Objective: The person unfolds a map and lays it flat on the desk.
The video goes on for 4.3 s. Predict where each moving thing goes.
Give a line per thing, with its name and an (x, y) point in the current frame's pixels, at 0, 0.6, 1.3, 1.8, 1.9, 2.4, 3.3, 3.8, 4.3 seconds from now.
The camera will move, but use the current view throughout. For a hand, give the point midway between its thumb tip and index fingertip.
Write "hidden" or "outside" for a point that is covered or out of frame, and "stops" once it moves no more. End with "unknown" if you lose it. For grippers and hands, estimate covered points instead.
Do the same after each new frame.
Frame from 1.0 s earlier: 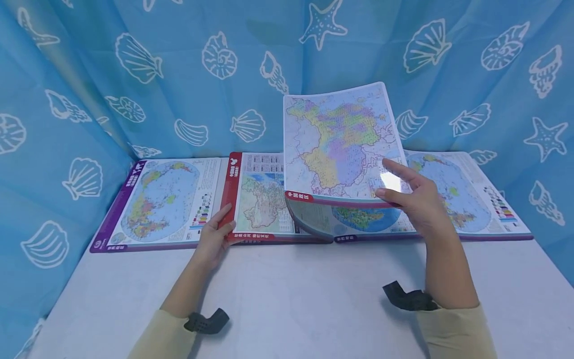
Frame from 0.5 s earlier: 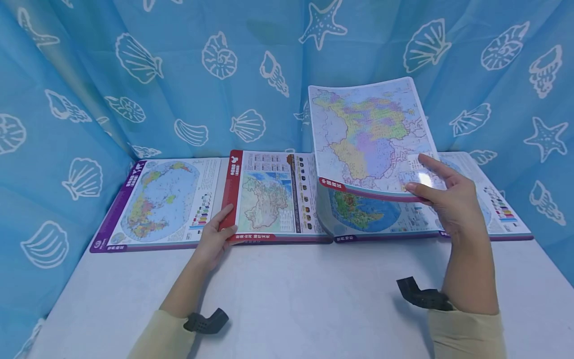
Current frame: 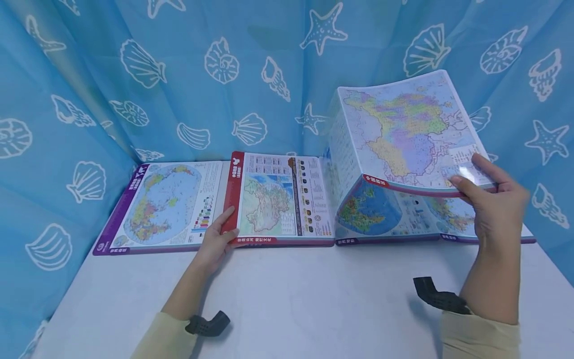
red-edged folding China map: (350, 172) (366, 174) (379, 180) (377, 195) stops
left hand: (244, 214) (245, 214) (245, 215) (244, 215) (244, 214) (245, 215) (231, 209) (197, 193) (164, 189)
right hand: (464, 163) (504, 167) (524, 191) (520, 208) (519, 209) (512, 217) stops

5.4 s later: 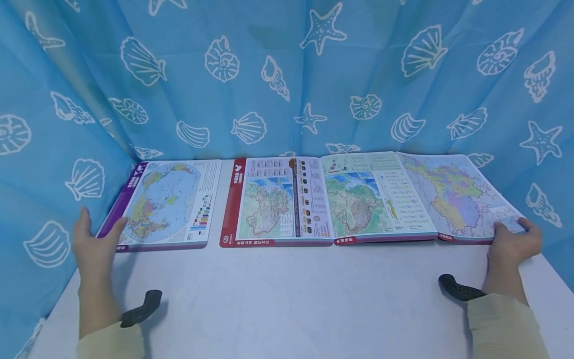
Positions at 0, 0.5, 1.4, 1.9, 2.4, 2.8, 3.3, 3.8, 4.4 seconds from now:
left hand: (111, 212) (115, 223) (137, 228) stops
right hand: (506, 219) (506, 219) (517, 220) (503, 212) (497, 199) (487, 186) (455, 175) (430, 170) (395, 163)

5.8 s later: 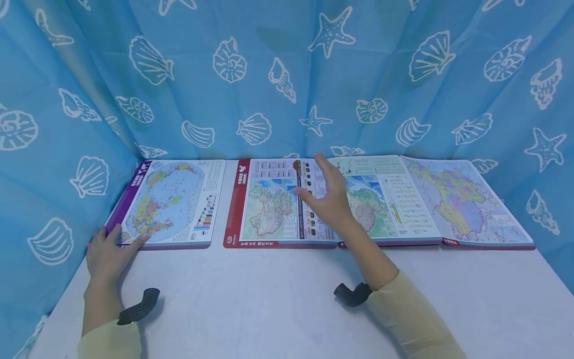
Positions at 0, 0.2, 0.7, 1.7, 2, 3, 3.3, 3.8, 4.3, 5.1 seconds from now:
right hand: (309, 170) (295, 172) (262, 181) (216, 205) (212, 210) (210, 217) (210, 214) (211, 216) (211, 219) (213, 221)

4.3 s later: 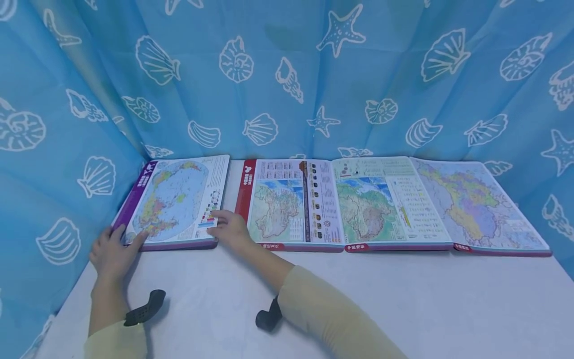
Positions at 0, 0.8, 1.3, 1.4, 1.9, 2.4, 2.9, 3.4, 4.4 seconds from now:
purple-edged folding world map: (173, 200) (173, 201) (174, 201) (174, 201) (173, 201) (173, 203) (174, 202) (173, 200) (179, 186)
left hand: (143, 226) (130, 224) (129, 225) (129, 225) (125, 224) (126, 227) (132, 223) (133, 225) (139, 216)
right hand: (216, 220) (219, 222) (219, 222) (219, 222) (221, 221) (221, 221) (218, 219) (212, 218) (226, 206)

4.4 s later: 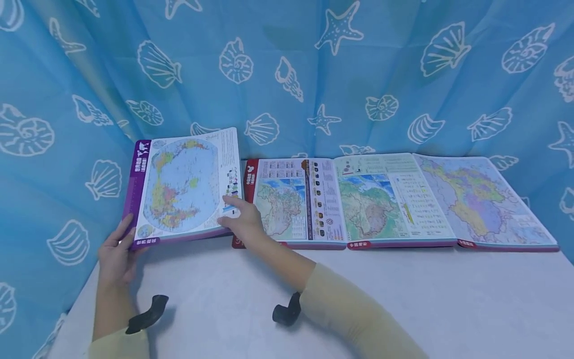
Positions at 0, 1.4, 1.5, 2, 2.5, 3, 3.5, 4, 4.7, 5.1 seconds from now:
purple-edged folding world map: (183, 186) (253, 164) (260, 163) (281, 172) (294, 186) (295, 190) (295, 188) (305, 184) (320, 177) (334, 176)
left hand: (144, 216) (208, 199) (214, 200) (238, 208) (250, 215) (251, 218) stops
right hand: (229, 205) (301, 191) (307, 191) (329, 198) (338, 208) (337, 211) (339, 206) (350, 196) (381, 181) (401, 175)

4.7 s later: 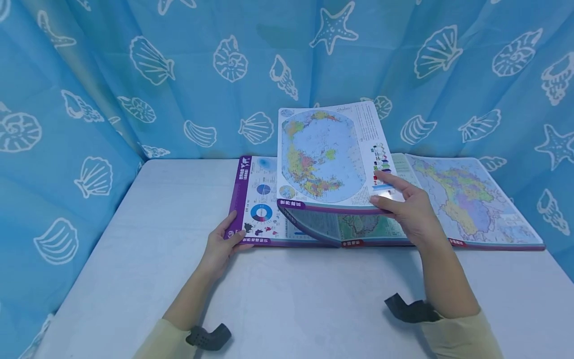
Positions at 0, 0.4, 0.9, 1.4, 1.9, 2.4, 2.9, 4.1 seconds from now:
purple-edged folding world map: (314, 177) (328, 176) (345, 174) (360, 173) (373, 172) (384, 180) (388, 192) hidden
right hand: (374, 182) (394, 176) (440, 166) (490, 164) (523, 171) (531, 188) (535, 208) unknown

